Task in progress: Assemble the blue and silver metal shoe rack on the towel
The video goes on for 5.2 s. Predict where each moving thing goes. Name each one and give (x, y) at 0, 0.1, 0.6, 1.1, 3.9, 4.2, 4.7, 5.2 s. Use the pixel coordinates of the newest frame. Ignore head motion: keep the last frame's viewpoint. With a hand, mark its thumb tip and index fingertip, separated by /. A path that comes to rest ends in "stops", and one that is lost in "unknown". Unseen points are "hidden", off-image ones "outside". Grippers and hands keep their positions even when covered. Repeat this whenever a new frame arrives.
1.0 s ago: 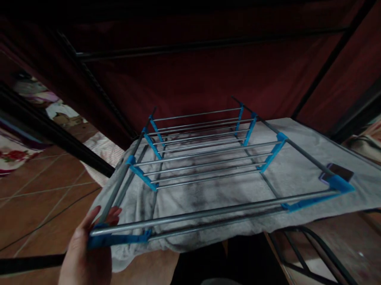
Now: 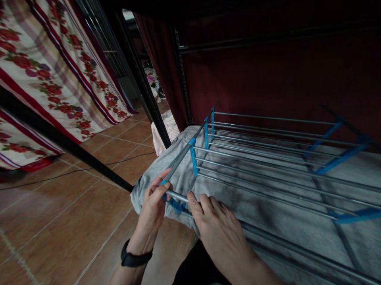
blue and silver metal shoe rack: (256, 178) (256, 178) (257, 179) (257, 178) (253, 171) (255, 170) (254, 172) (262, 174)
silver metal rod: (256, 245) (256, 245) (257, 247) (257, 247) (246, 236) (245, 234) (247, 233) (253, 236)
left hand: (170, 183)/(170, 171) (172, 185)/(169, 171) (156, 182)/(169, 173) (158, 182)/(170, 173) (174, 207)/(179, 195) stops
right hand: (200, 213)/(190, 195) (201, 215)/(190, 197) (204, 218)/(190, 200) (204, 218)/(191, 201) (295, 266)/(284, 250) (295, 265)/(285, 250) (296, 265)/(286, 250) (293, 264)/(286, 251)

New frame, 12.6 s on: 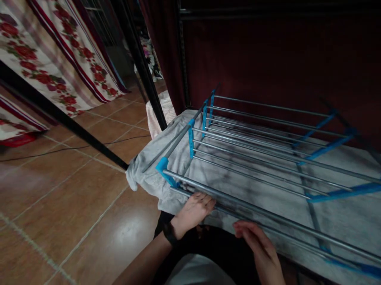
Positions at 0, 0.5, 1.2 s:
left hand: (212, 208)/(214, 205) (212, 207)/(217, 202) (169, 189)/(173, 181)
right hand: (243, 232)/(236, 227) (236, 221)/(227, 208) (233, 222)/(228, 209)

